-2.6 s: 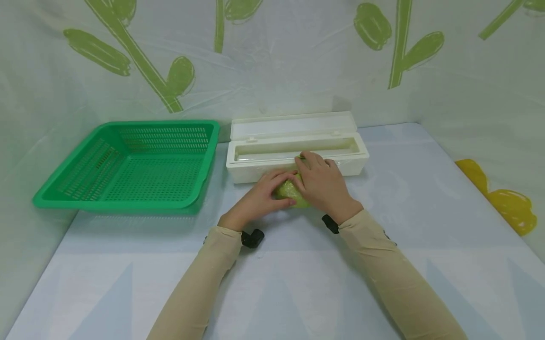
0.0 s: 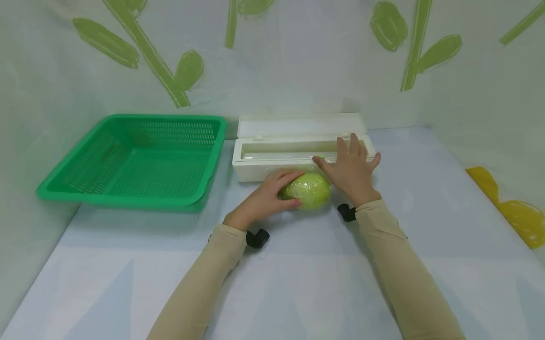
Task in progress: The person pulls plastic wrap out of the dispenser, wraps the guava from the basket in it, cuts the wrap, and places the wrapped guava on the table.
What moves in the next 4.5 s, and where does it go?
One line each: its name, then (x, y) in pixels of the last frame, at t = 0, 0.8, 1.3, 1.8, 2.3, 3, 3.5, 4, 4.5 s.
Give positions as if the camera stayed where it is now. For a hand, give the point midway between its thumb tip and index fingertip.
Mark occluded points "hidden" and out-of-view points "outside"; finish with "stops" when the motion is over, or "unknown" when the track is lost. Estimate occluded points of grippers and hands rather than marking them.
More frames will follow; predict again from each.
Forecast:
small green slide cutter: (323, 159) (324, 158) (326, 157) (329, 157) (331, 157) (335, 158) (336, 158) (338, 157) (342, 155)
right hand: (328, 148) (327, 155) (326, 158) (328, 160) (330, 159) (334, 159) (336, 161) (339, 160) (341, 160)

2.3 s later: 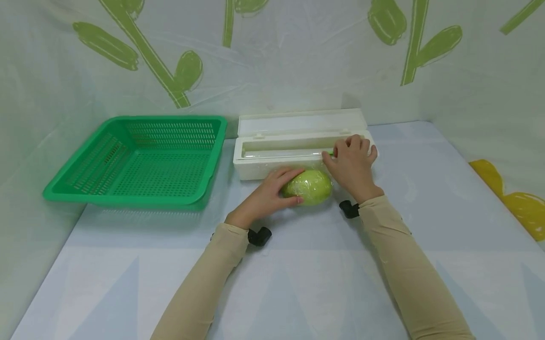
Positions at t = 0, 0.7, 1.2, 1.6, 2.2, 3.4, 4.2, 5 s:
small green slide cutter: (331, 153) (335, 155) (336, 154) (338, 153) (342, 151) (347, 151) (355, 151) hidden
right hand: (330, 155) (334, 156) (336, 157) (339, 157) (341, 157) (348, 157) (354, 153) (358, 144)

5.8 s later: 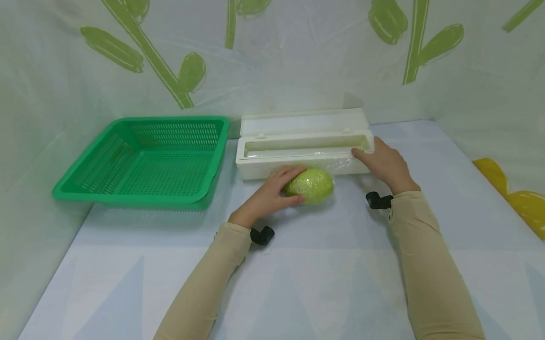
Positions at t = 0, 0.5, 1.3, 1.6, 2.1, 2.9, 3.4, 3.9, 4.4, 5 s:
right hand: (360, 145) (362, 148) (369, 145) (369, 145) (370, 142) (386, 128) (371, 133) (353, 157) (346, 170) (336, 170)

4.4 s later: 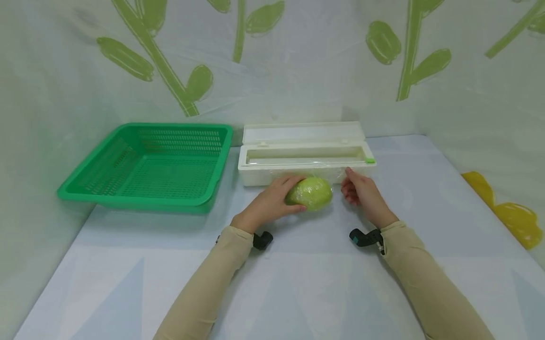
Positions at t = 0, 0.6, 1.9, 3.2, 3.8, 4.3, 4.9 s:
right hand: (343, 178) (334, 177) (325, 173) (316, 178) (311, 181) (310, 189) (311, 188)

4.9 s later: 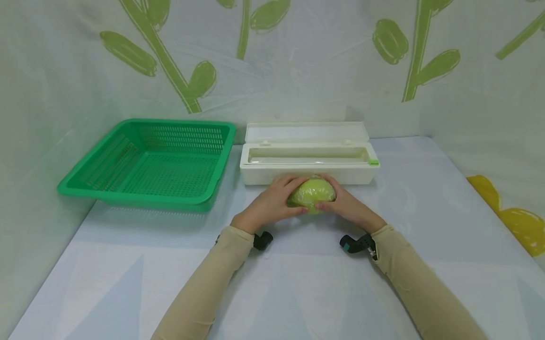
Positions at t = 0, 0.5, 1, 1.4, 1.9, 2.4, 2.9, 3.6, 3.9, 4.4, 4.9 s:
left hand: (308, 195) (284, 191) (286, 185) (286, 182) (294, 183) (291, 178) (285, 176) (286, 177) stops

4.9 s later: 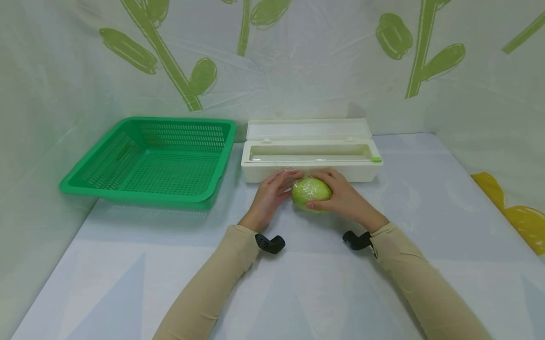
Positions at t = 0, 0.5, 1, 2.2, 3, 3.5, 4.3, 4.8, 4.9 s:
clear plastic wrap: (307, 189) (306, 190) (307, 190) (309, 189) (313, 189) (314, 189) (313, 192) (314, 196) (314, 198)
left hand: (291, 172) (294, 177) (302, 179) (307, 182) (313, 186) (311, 184) (307, 186) stops
right hand: (306, 191) (305, 192) (306, 192) (309, 192) (311, 185) (309, 188) (313, 187) (321, 195) (321, 197)

